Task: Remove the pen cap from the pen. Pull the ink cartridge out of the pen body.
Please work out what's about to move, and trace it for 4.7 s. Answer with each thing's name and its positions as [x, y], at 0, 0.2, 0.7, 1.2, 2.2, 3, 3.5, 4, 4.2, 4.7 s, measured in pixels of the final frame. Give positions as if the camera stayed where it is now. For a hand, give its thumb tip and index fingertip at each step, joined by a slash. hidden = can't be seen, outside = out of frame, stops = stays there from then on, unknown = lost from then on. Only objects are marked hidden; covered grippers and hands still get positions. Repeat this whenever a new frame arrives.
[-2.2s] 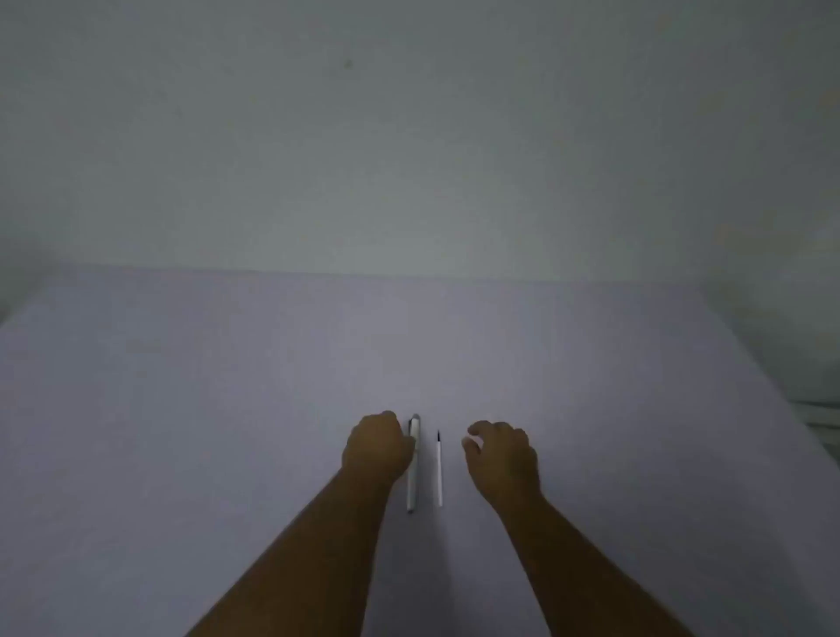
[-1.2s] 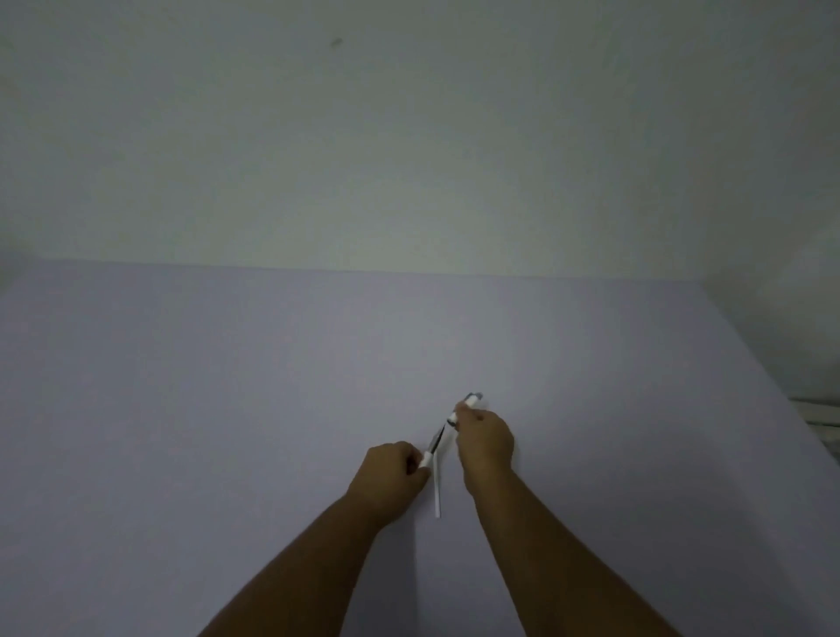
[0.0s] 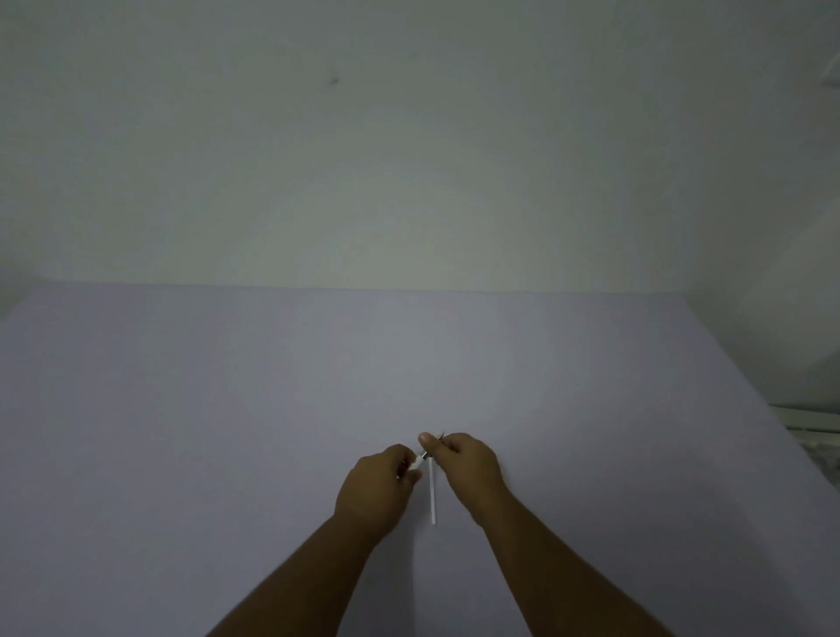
white pen barrel: [415, 464] [412, 460] [410, 457] [420, 456] [418, 452] [415, 444] [418, 445] [407, 448] [410, 457] [418, 459]
silver pen tip section: [430, 449] [427, 445] [434, 434] [440, 438] [437, 437] [439, 419] [449, 403] [474, 428] [471, 456] [468, 461]
clear cartridge with dark ink: hidden hidden hidden hidden hidden hidden hidden [424, 418] [427, 429] [435, 432]
left hand: [417, 460]/[412, 457] [412, 457]/[411, 457] [409, 453]/[407, 457] [419, 450]/[418, 451] [418, 446]/[415, 441] [417, 436]/[415, 429] [423, 441]/[428, 420] [411, 451]/[421, 439] [414, 459]/[422, 447] [421, 461]/[428, 449]
right hand: [423, 432]/[433, 462] [421, 427]/[423, 451] [424, 440]/[418, 432] [428, 428]/[429, 440] [432, 423]/[429, 434] [433, 420]/[430, 395] [447, 398]/[448, 386] [474, 437]/[472, 430] [481, 458]/[475, 457] [479, 463]/[473, 463]

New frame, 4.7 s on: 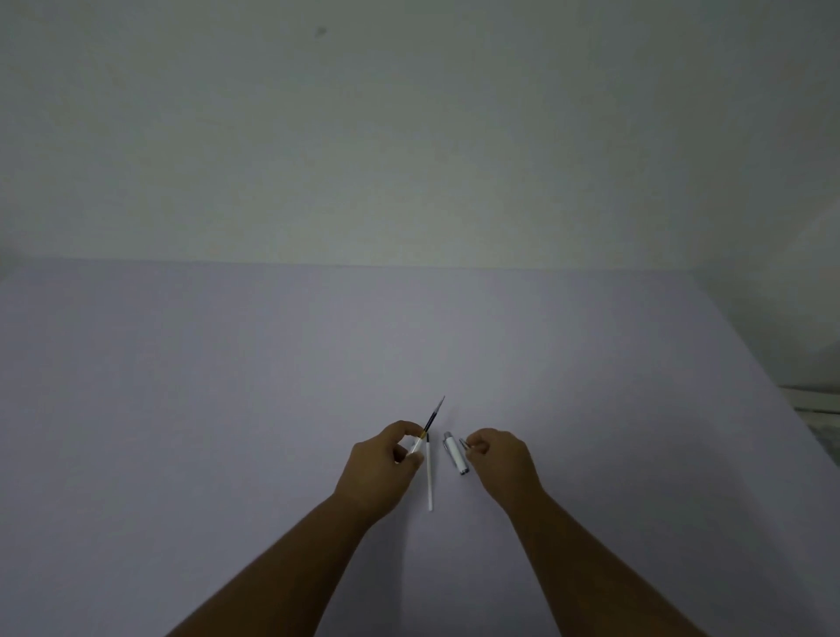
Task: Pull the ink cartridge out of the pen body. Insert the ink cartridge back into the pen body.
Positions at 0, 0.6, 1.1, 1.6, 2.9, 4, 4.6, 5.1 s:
white pen barrel: [413, 448] [429, 445] [406, 451] [405, 450] [396, 461] [384, 446] [381, 454] [394, 454]
white ink cartridge: [429, 473] [429, 473] [429, 473] [429, 473] [432, 424] [396, 423] [395, 431] [410, 433]
silver pen tip section: [466, 447] [476, 448] [476, 448] [476, 448] hidden hidden hidden [435, 401]
clear cartridge with dark ink: [432, 419] [447, 414] [506, 458] [496, 461] hidden [492, 433] hidden hidden
left hand: [417, 449]/[425, 437] [435, 440]/[439, 428] [410, 452]/[407, 435] [409, 451]/[406, 443] [404, 465]/[399, 462] [392, 449]/[397, 431] [389, 457]/[395, 439] [401, 457]/[406, 437]
right hand: [477, 449]/[471, 448] [448, 402]/[445, 406] [496, 442]/[506, 446] [494, 440]/[503, 449] [438, 413]/[437, 422] [449, 438]/[457, 443] [476, 441]/[476, 442] [446, 387]/[442, 388]

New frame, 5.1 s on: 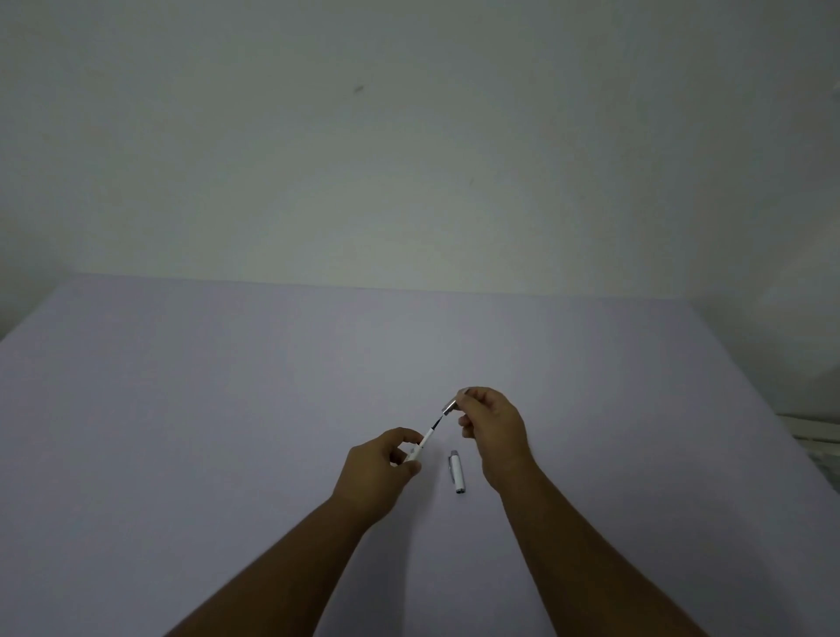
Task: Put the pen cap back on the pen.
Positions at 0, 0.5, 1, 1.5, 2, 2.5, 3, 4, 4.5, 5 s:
white pen barrel: [412, 454] [422, 456] [431, 445] [438, 441] [434, 436] [436, 436] [443, 435] [451, 436] [441, 431] [408, 439]
silver pen tip section: [451, 406] [463, 407] [451, 423] [462, 423] [459, 416] [457, 420] [465, 421] [476, 422] [463, 418] [417, 416]
left hand: [419, 458]/[424, 440] [428, 459]/[433, 441] [439, 452]/[433, 443] [444, 447]/[438, 440] [439, 443]/[435, 434] [442, 446]/[437, 438] [448, 443]/[443, 437] [455, 436]/[448, 430] [435, 426]/[433, 425] [419, 437]/[420, 447]
right hand: [460, 395]/[457, 396] [470, 397]/[469, 395] [452, 416]/[444, 409] [442, 400]/[466, 426] [441, 408]/[440, 414] [445, 405]/[446, 417] [453, 404]/[464, 427] [458, 407]/[463, 429] [446, 407]/[450, 429] [456, 452]/[460, 458]

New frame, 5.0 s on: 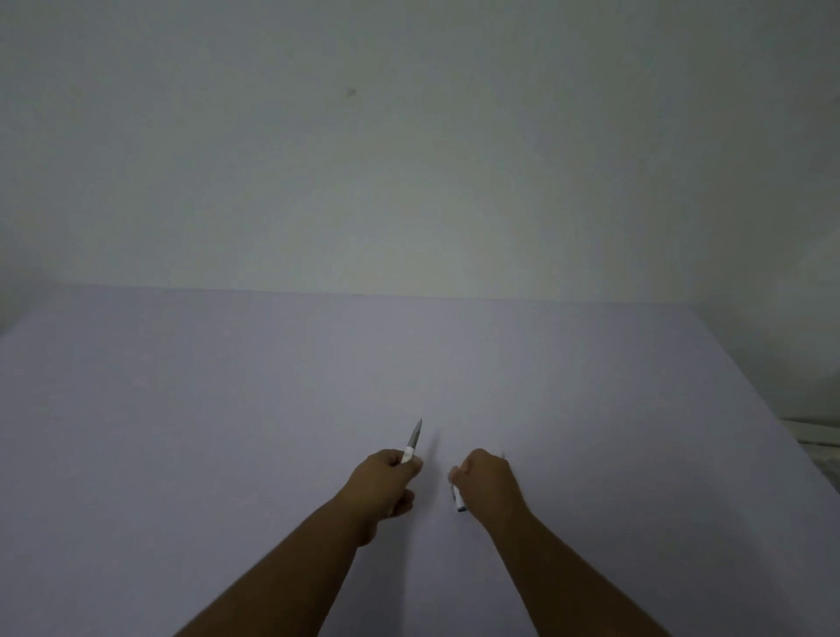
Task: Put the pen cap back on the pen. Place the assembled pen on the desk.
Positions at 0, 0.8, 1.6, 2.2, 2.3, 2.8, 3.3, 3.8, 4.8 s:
white pen barrel: [406, 458] [420, 469] [433, 476] [436, 477] [438, 481] [440, 505] [441, 506] stops
white pen cap with clip: [458, 495] [452, 419] [450, 444] [448, 447] [446, 452] [437, 454] stops
silver pen tip section: [415, 435] [432, 447] hidden hidden hidden hidden hidden hidden hidden
clear cartridge with dark ink: [505, 460] [505, 460] [505, 460] [505, 460] [510, 473] [483, 465] stops
left hand: [417, 456]/[419, 466] [420, 462]/[434, 472] [433, 469]/[446, 478] [440, 472]/[439, 474] [442, 478]/[441, 478] [445, 478]/[439, 479] [445, 481]/[439, 479] [445, 481]/[437, 484] [438, 485]/[429, 483]
right hand: [456, 469]/[460, 475] [458, 407]/[449, 418] [447, 430]/[445, 445] [521, 468]/[518, 475] [512, 480]/[515, 487] [472, 489]/[474, 491] [461, 486]/[464, 490] [459, 482]/[464, 492] [457, 480]/[466, 492]

